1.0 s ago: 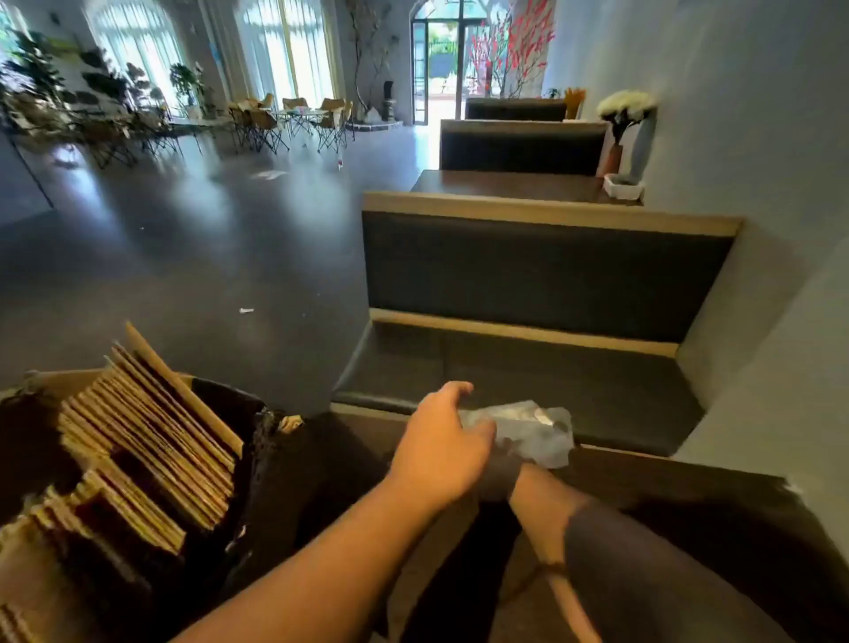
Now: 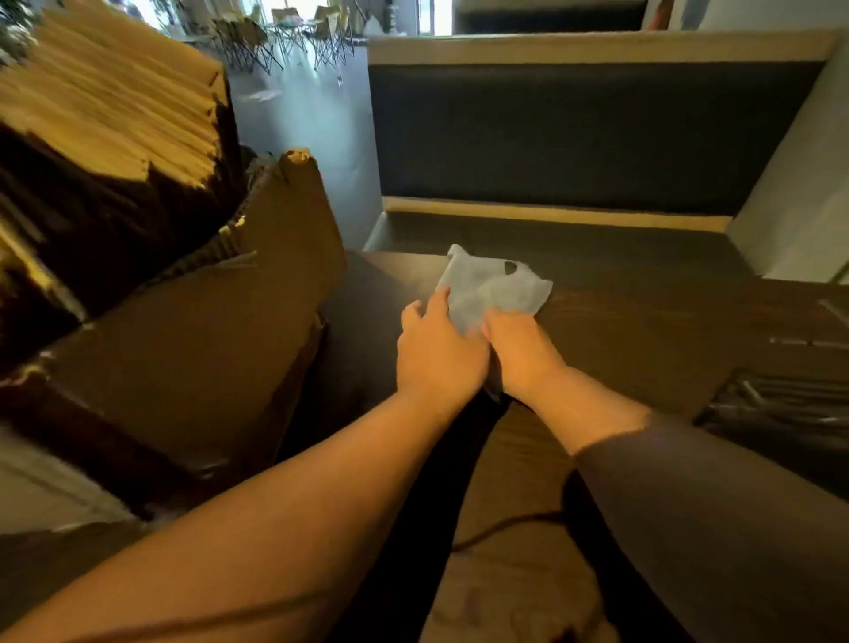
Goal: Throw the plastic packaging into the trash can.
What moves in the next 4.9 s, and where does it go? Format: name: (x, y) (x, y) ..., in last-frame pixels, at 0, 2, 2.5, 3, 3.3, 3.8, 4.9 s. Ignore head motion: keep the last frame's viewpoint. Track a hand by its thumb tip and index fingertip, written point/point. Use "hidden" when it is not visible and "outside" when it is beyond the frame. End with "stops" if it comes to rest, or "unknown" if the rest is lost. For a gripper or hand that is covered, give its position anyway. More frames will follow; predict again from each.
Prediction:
translucent white plastic packaging: (488, 289) outside outside outside outside outside outside
left hand: (480, 324)/(448, 282) outside unknown
right hand: (477, 343)/(481, 338) outside/(149, 639) outside/(150, 625) outside/(151, 626) outside/(142, 625) outside outside

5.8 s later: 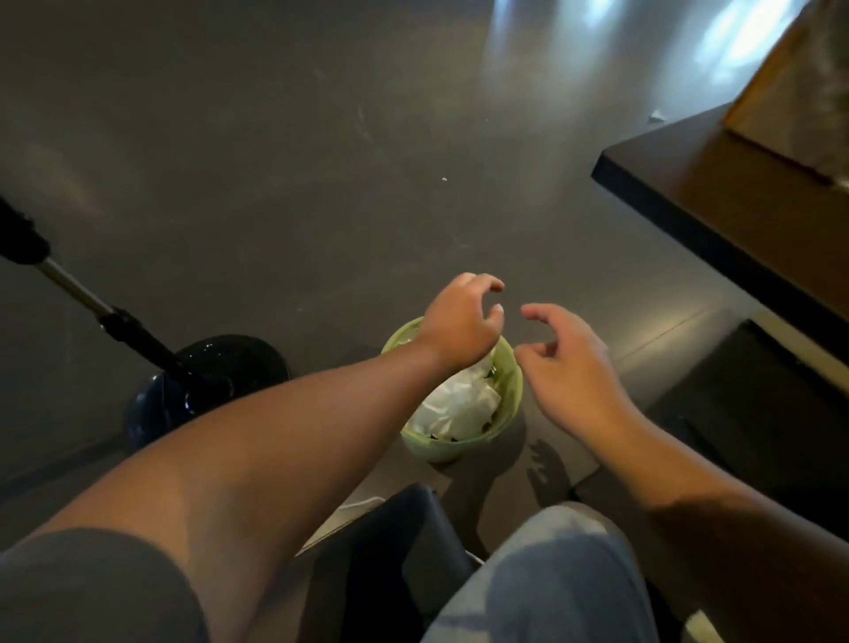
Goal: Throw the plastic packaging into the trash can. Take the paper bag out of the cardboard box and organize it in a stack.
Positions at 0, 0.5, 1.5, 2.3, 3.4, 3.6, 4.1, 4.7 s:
left hand: (498, 306)/(501, 286) outside outside unknown
right hand: (515, 344)/(522, 298) outside unknown

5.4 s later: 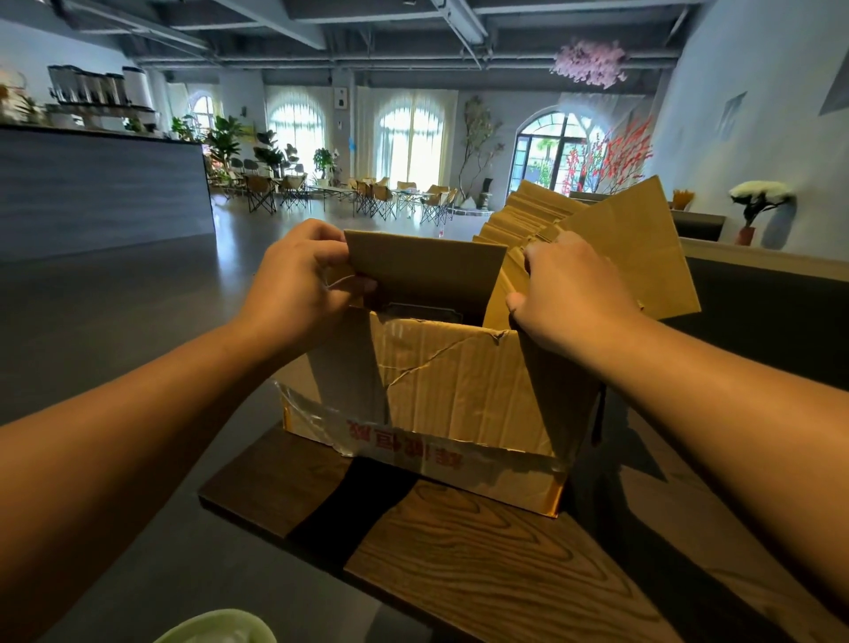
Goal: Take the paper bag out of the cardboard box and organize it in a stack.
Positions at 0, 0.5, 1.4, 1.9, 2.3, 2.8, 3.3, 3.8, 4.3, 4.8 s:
stack of brown paper bags with labels: (427, 276) (419, 280) (580, 240) outside outside outside (782, 481) (751, 482) (779, 474) (771, 501)
left hand: (364, 286)/(367, 261) (357, 287)/(365, 261) (517, 218)/(540, 217) outside outside outside (807, 489)/(816, 498) (704, 473)/(701, 446) (712, 476)/(708, 438) (799, 544)/(781, 498)
right hand: (508, 287)/(526, 273) (489, 307)/(508, 262) (695, 206)/(696, 171) outside outside outside outside (846, 510)/(825, 482) outside/(799, 479) outside/(786, 497)

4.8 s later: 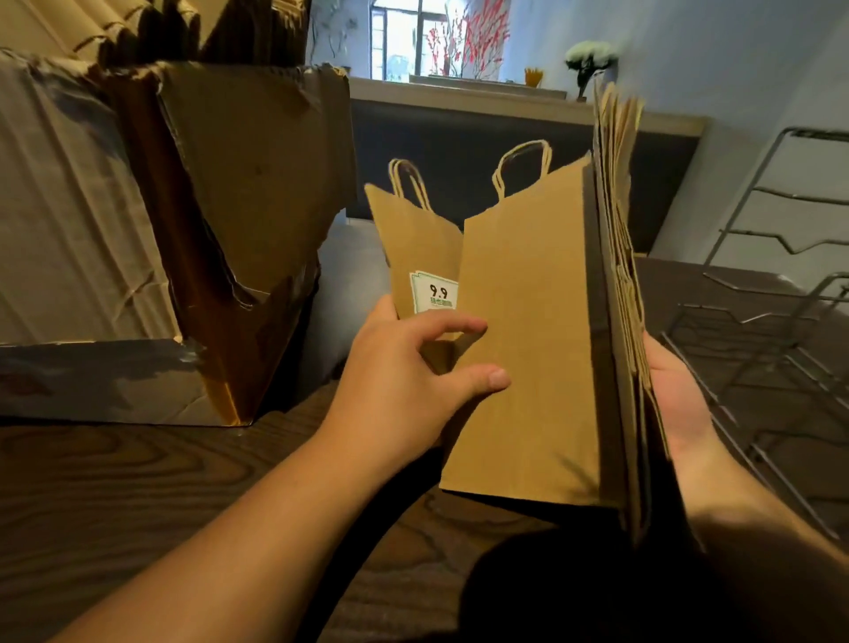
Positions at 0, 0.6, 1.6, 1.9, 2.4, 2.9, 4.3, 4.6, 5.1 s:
stack of brown paper bags with labels: (531, 338) (550, 312) (536, 332) (527, 328) (543, 345) (557, 347) (503, 301) (548, 245) (556, 249)
left hand: (512, 378)/(496, 326) (550, 391)/(525, 290) (443, 290)/(471, 311) (432, 313)/(398, 228) (437, 344)/(500, 328) (452, 372)/(533, 350) (427, 297)/(376, 213) (474, 321)/(420, 222) (481, 354)/(468, 276)
right hand: (597, 335)/(516, 326) (609, 305)/(538, 288) (609, 313)/(568, 294) (616, 309)/(579, 296) (637, 307)/(549, 296) (597, 316)/(521, 313) (555, 343)/(535, 305) (578, 337)/(572, 273) (531, 344)/(546, 319)

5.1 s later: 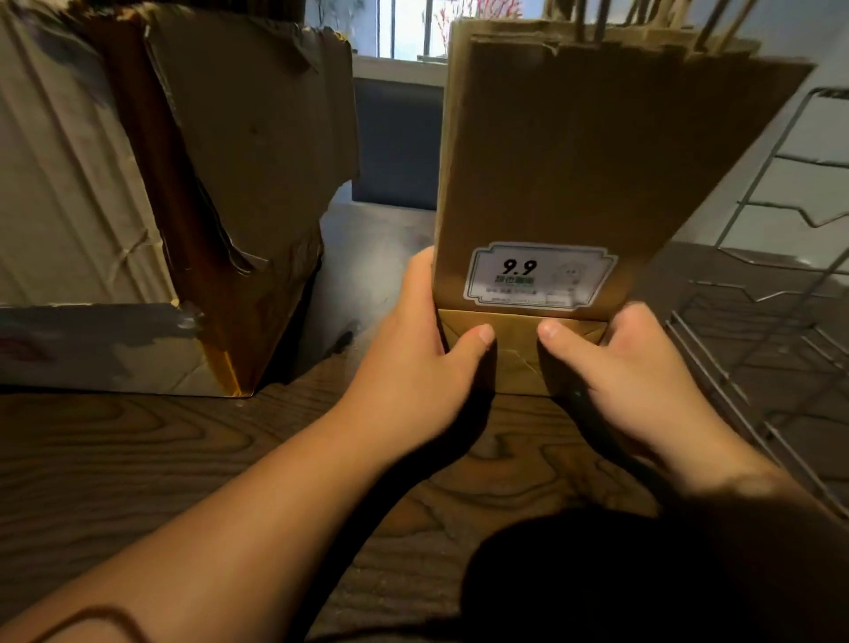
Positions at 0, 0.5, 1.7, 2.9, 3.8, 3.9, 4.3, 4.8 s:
stack of brown paper bags with labels: (564, 219) (554, 220) (476, 350) stops
left hand: (484, 326)/(471, 245) (474, 332)/(465, 260) (447, 325)/(426, 253) outside outside outside outside unknown
right hand: (536, 317)/(552, 291) (533, 315)/(557, 295) (540, 323)/(533, 293) outside outside outside outside outside

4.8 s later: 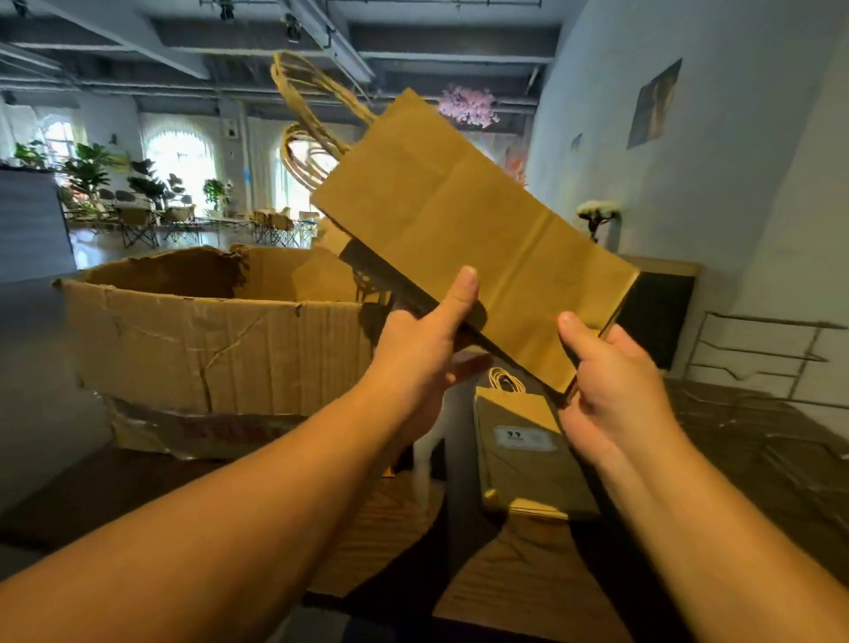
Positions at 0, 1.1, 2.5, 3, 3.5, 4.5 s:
stack of brown paper bags with handles: (475, 245) (574, 434) (599, 442) (604, 438) (587, 440) (575, 435)
left hand: (474, 271)/(469, 283) (535, 397)/(547, 401) (542, 426)/(538, 410) (594, 461)/(577, 417) (594, 452)/(572, 420) (523, 423)/(530, 406)
right hand: (559, 314)/(553, 302) (597, 420)/(580, 405) unknown

